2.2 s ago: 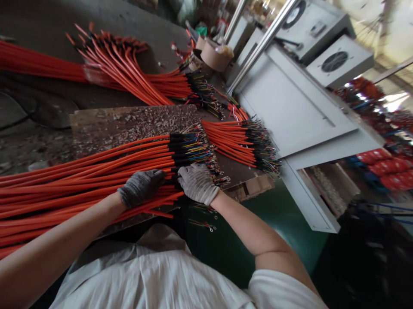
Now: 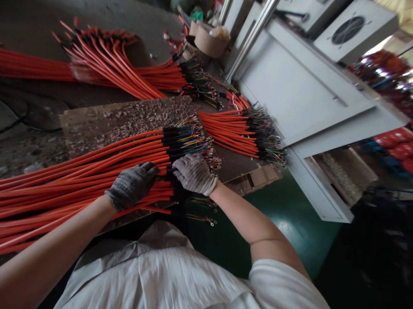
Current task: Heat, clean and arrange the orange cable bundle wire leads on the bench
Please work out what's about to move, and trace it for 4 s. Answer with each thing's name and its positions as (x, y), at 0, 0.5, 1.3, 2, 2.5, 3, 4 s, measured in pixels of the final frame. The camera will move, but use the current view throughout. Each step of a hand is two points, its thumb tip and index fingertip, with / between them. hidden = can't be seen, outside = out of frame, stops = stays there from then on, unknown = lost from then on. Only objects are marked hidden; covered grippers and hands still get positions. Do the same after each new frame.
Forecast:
long orange cable bundle with black sleeves and wire leads: (108, 177) (111, 176) (106, 182) (108, 181) (109, 182) (104, 185) (112, 183)
left hand: (156, 176)/(157, 173) (159, 170)/(158, 168) (159, 175)/(160, 171) (159, 174)/(161, 171) (158, 182)/(157, 182) (158, 180)/(160, 176) (167, 189)/(167, 185)
right hand: (172, 172)/(173, 167) (185, 160)/(181, 157) (176, 173)/(176, 168) (176, 167)/(174, 160) (196, 174)/(194, 173) (172, 178)/(173, 173) (184, 187)/(182, 183)

